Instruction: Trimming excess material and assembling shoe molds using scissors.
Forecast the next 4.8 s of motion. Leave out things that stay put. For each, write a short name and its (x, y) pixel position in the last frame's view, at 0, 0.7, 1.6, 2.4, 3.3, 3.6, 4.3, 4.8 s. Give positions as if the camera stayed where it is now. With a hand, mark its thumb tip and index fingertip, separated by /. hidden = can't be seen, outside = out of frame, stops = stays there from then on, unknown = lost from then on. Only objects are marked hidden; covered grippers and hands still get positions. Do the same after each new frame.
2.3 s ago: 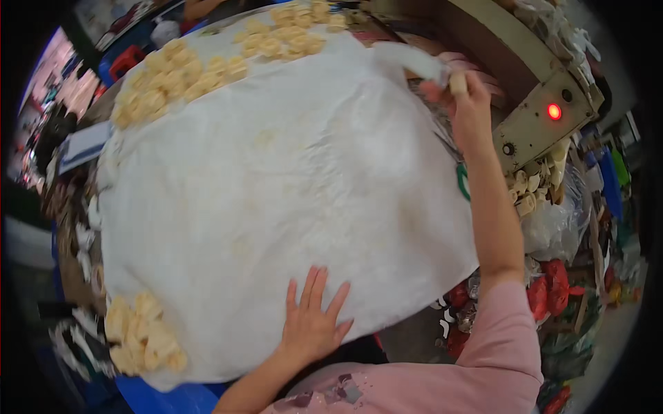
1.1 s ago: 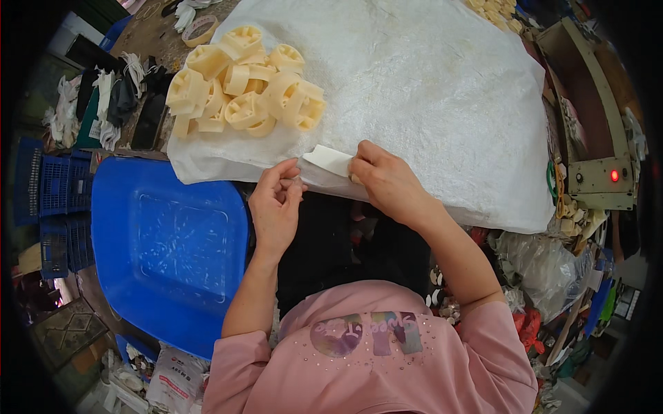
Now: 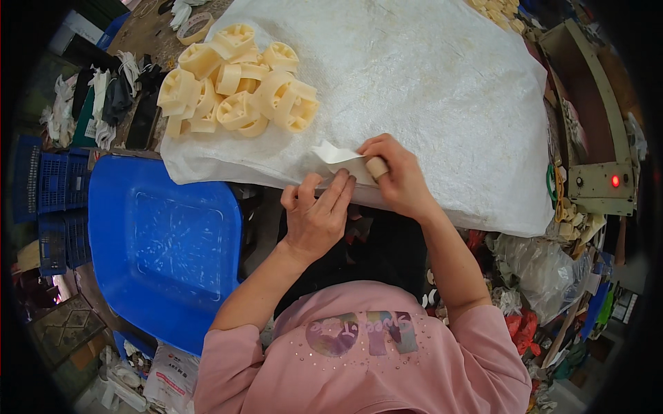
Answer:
cream plastic heel block: (296, 107) (296, 107) (426, 144) (412, 227) (407, 217) (393, 214) (389, 211) (393, 226)
curved white strip with silver face: (344, 161) (271, 165) (241, 80) (353, 199) (364, 206) (363, 204) (371, 205) (379, 218)
left hand: (337, 201)/(344, 180) (259, 165)/(290, 146) (244, 80)/(262, 61) (358, 202)/(386, 183) (362, 207)/(379, 178) (351, 206)/(356, 198) (369, 218)/(365, 201) (384, 234)/(381, 220)
right hand: (370, 167)/(365, 160) (325, 168)/(332, 141) (432, 157)/(434, 127) (404, 222)/(426, 220) (403, 221)/(416, 206) (400, 234)/(392, 220) (390, 233)/(383, 217) (399, 238)/(390, 225)

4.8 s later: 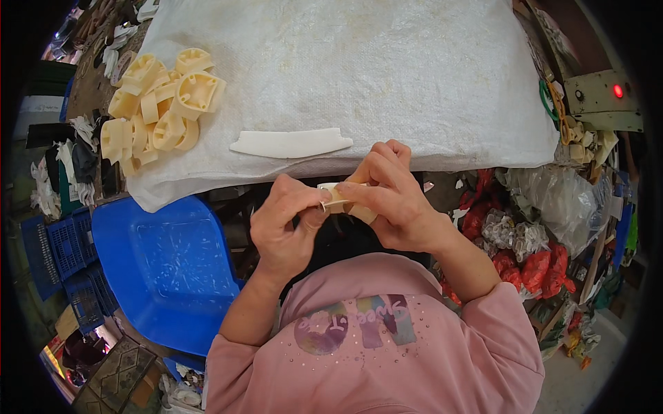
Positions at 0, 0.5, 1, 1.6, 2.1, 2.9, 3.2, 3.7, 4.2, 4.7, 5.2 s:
cream plastic heel block: (337, 198) (336, 209) (303, 181) (338, 202) (364, 222) (339, 204) (345, 210) (340, 204) (365, 222) (352, 201) (365, 209)
curved white strip with silver face: (325, 190) (325, 201) (328, 153) (360, 181) (368, 179) (354, 184) (356, 185) (354, 193) (371, 203) (353, 179) (339, 201)
left hand: (332, 209)/(325, 194) (346, 219)/(330, 215) (299, 201)/(295, 199) (336, 222)/(338, 223) (343, 234)/(342, 242) (328, 223)/(330, 220) (335, 228)/(334, 231) (334, 227)/(336, 224) (350, 237)/(351, 241) (345, 210)/(335, 203) (356, 210)/(348, 200)
right hand: (362, 205)/(337, 196) (363, 209)/(335, 208) (374, 239)/(375, 193) (386, 171)/(365, 174) (384, 161)/(368, 164) (379, 188)/(361, 185) (391, 180)/(373, 174) (370, 212)/(352, 190) (372, 227)/(350, 183) (383, 193)/(365, 157) (372, 193)/(370, 188)

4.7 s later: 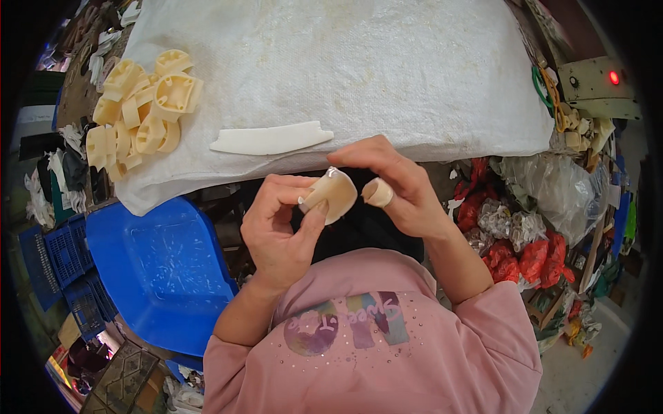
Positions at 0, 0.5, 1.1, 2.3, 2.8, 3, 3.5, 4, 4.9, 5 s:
cream plastic heel block: (331, 196) (346, 204) (352, 203) (325, 204) (344, 217) (342, 215) (319, 192) (327, 188) (322, 185) (337, 176)
curved white strip with silver face: (331, 173) (318, 197) (327, 192) (324, 177) (337, 241) (344, 240) (319, 163) (308, 164) (320, 174) (338, 165)
left hand: (324, 205)/(313, 198) (336, 204)/(328, 195) (341, 198)/(333, 183) (303, 181)/(319, 147) (288, 193)/(319, 140) (310, 189)/(320, 142) (291, 172)/(309, 143) (334, 213)/(312, 138) (314, 226)/(293, 129) (346, 213)/(304, 137)
right hand: (362, 186)/(343, 148) (353, 186)/(350, 181) (357, 176)/(358, 170) (330, 226)/(329, 156) (329, 176)/(316, 180) (328, 194)/(309, 185) (348, 181)/(318, 145) (353, 158)/(319, 153) (331, 194)/(339, 166) (341, 187)/(336, 152)

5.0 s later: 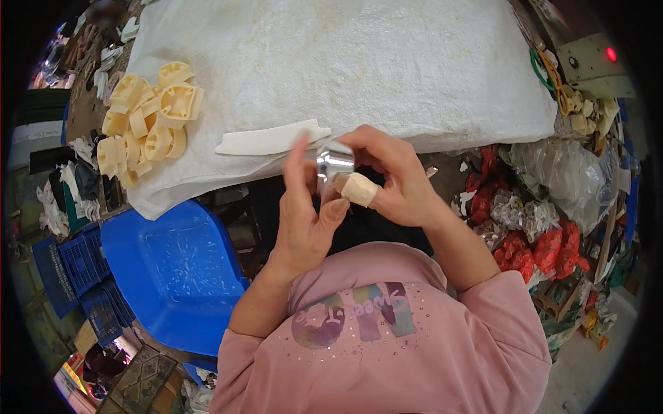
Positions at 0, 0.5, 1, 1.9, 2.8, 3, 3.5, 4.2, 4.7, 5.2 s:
cream plastic heel block: (335, 171) (342, 196) (339, 180) (301, 158) (326, 167) (345, 175) (348, 153) (363, 159) (371, 161) (363, 164)
curved white strip with silver face: (335, 160) (333, 219) (335, 150) (297, 126) (319, 185) (338, 188) (356, 171) (377, 175) (382, 178) (377, 181)
scissors with green and yellow handles: (543, 65) (543, 65) (543, 65) (543, 65) (543, 65) (543, 65) (543, 65) (543, 63) (576, 92) (448, 217)
left hand: (342, 205)/(303, 136) (341, 206)/(334, 160) (352, 182)/(323, 148) (276, 152)/(343, 143) (286, 165)/(321, 142) (320, 183)/(330, 138) (365, 177)/(341, 127) (378, 184)/(352, 131) (387, 184)/(361, 135) (377, 183)/(353, 137)
right hand: (339, 182)/(333, 148) (342, 177)/(346, 173) (350, 152)/(331, 143) (360, 174)/(347, 128) (350, 183)/(349, 170) (371, 182)/(368, 168) (537, 78)/(541, 66) (551, 73)/(549, 58) (583, 110)/(588, 82) (435, 253)/(432, 201)

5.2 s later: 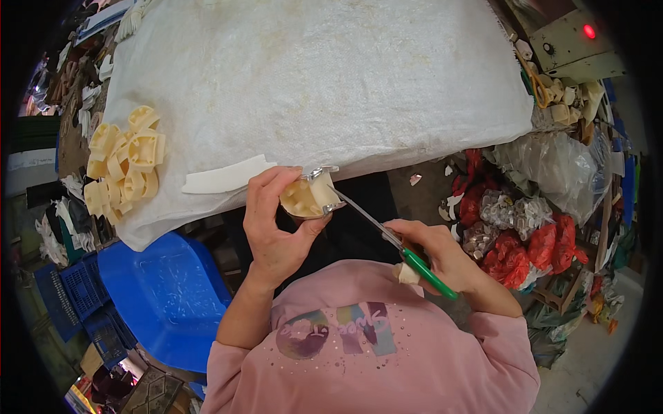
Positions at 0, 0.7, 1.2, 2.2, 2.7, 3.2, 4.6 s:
cream plastic heel block: (310, 195) (311, 198) (296, 188) (296, 198) (302, 195) (317, 176) (330, 146)
curved white strip with silver face: (324, 210) (314, 218) (315, 201) (306, 214) (304, 214) (319, 196) (329, 161)
scissors with green and yellow handles: (397, 243) (374, 239) (392, 234) (401, 213) (403, 206) (420, 201) (429, 119)
left hand: (327, 212)/(296, 170) (330, 214)/(300, 178) (316, 206)/(282, 169) (294, 218)/(295, 171) (305, 217)/(303, 169) (314, 200)/(317, 152) (311, 165)/(327, 123)
right hand: (391, 277)/(386, 224) (373, 269)/(366, 233) (380, 268)/(380, 231) (422, 225)/(408, 189) (429, 215)/(411, 184) (435, 220)/(424, 179) (407, 138)/(412, 91)

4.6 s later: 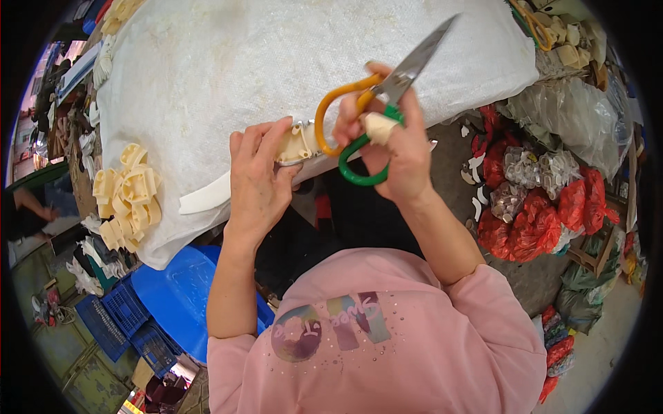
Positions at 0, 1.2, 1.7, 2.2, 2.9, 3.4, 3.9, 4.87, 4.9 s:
cream plastic heel block: (299, 143) (193, 255) (240, 274) (231, 279) stops
cream plastic heel block: (138, 184) (138, 184) (138, 184) (138, 184) (138, 184) (138, 184) (140, 143) (187, 279) (188, 279)
curved white strip with silver face: (302, 158) (197, 245) (239, 270) (229, 272) stops
curved white strip: (208, 196) (208, 196) (198, 204) (196, 198) (208, 200) (138, 240) (142, 201) (172, 265) (171, 266)
curved white strip: hidden hidden hidden hidden (217, 46) (203, 199) stops
scissors with green and yellow handles: (387, 91) (208, 153) (191, 156) stops
left hand: (288, 165)/(290, 119) (212, 258)/(181, 247) (248, 275)/(232, 274) (190, 258)/(180, 252) (223, 208)/(207, 193) (137, 250)/(141, 223) (139, 220)/(140, 198) (170, 268)/(183, 223) (170, 268)/(184, 223)
right hand: (370, 119)/(369, 60) (263, 151)/(227, 116) (231, 194)/(220, 186) (227, 198)/(223, 192) (201, 98)/(183, 97) (166, 171)/(133, 185) (152, 142)/(140, 136) (229, 239)/(180, 266) (230, 239)/(181, 266)

